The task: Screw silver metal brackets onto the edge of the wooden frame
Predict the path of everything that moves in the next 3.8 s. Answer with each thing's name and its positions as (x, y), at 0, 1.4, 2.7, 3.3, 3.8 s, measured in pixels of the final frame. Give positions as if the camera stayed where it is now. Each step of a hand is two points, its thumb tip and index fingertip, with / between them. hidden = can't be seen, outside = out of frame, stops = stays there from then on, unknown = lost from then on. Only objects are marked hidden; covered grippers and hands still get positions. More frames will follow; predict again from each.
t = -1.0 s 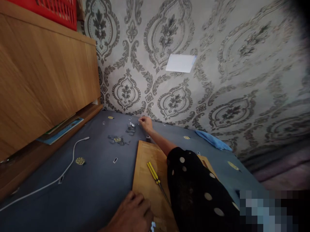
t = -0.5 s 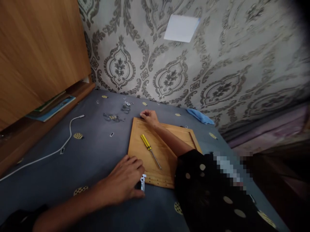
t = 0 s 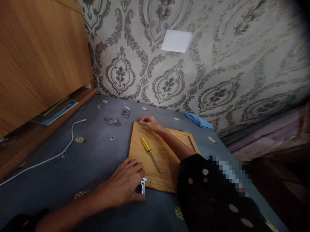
left hand: (144, 203)/(143, 182) (144, 200)/(141, 182) stops
right hand: (137, 121)/(138, 119) (147, 147)/(147, 150) (148, 168)/(146, 171) (147, 176)/(147, 180) (145, 178)/(145, 182)

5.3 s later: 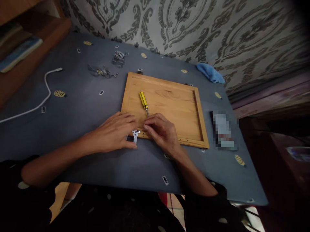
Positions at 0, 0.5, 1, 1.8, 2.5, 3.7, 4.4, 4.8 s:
yellow and black screwdriver: (146, 107) (146, 107) (145, 108) (173, 112) (159, 117) (153, 118) (145, 116) (152, 117)
right hand: (144, 126)/(142, 127) (139, 132)/(136, 133) (147, 118)/(147, 115) (159, 113)/(161, 115) (145, 121)/(149, 121) (146, 123)/(144, 111) (139, 124)/(142, 110) (144, 122)/(154, 119)

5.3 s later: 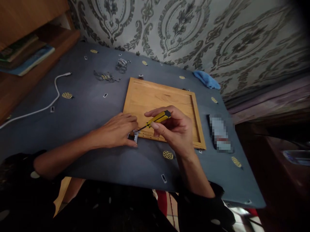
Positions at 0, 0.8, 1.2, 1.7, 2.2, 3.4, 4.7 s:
right hand: (148, 122)/(152, 118) (155, 122)/(163, 122) (154, 119)/(164, 122) (153, 123)/(159, 119) (151, 126)/(157, 121) (148, 124)/(153, 120) (150, 122)/(152, 117)

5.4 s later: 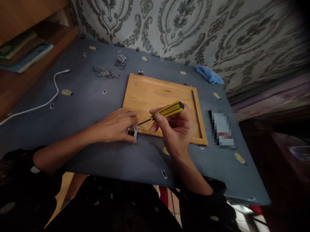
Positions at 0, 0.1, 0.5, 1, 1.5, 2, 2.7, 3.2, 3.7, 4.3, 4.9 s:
yellow and black screwdriver: (159, 115) (158, 116) (152, 116) (151, 116) (154, 115) (152, 115) (162, 106) (134, 105) (137, 106) stops
left hand: (136, 141)/(133, 129) (136, 140)/(133, 129) (136, 140)/(134, 129) (136, 140)/(133, 129) (135, 141)/(132, 129) (136, 139)/(134, 129) (137, 140)/(132, 129) (137, 140)/(131, 130) (136, 140)/(132, 129) (135, 140)/(132, 129) (132, 109)/(131, 104)
right hand: (152, 113)/(160, 116) (152, 113)/(161, 117) (147, 115)/(154, 116) (147, 116)/(151, 114) (149, 113)/(156, 115) (146, 115)/(154, 114) (155, 104)/(161, 105) (133, 106)/(128, 104) (143, 137)/(139, 131) (138, 141)/(132, 129) (137, 141)/(131, 129)

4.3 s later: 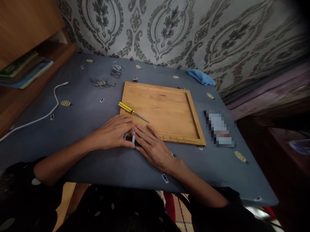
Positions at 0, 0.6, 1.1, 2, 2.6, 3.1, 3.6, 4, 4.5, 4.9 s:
yellow and black screwdriver: (133, 112) (135, 113) (132, 112) (137, 114) (139, 119) (139, 119) (137, 117) stops
left hand: (133, 145)/(130, 134) (129, 116)/(127, 110) (122, 109)/(121, 109) (138, 100)/(133, 102) (142, 109)/(138, 109) (141, 111)/(145, 101) (144, 114)/(141, 97) (143, 115)/(142, 99) (142, 112)/(144, 96) (143, 114)/(145, 98)

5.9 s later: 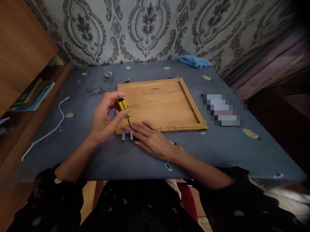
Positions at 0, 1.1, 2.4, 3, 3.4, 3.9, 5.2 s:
yellow and black screwdriver: (126, 112) (127, 114) (127, 114) (127, 113) (121, 108) (127, 113) (128, 114)
left hand: (130, 110)/(127, 96) (132, 113)/(130, 100) (129, 111)/(130, 98) (132, 112)/(128, 97) (126, 106)/(120, 90) (130, 112)/(130, 98) (130, 114)/(132, 99)

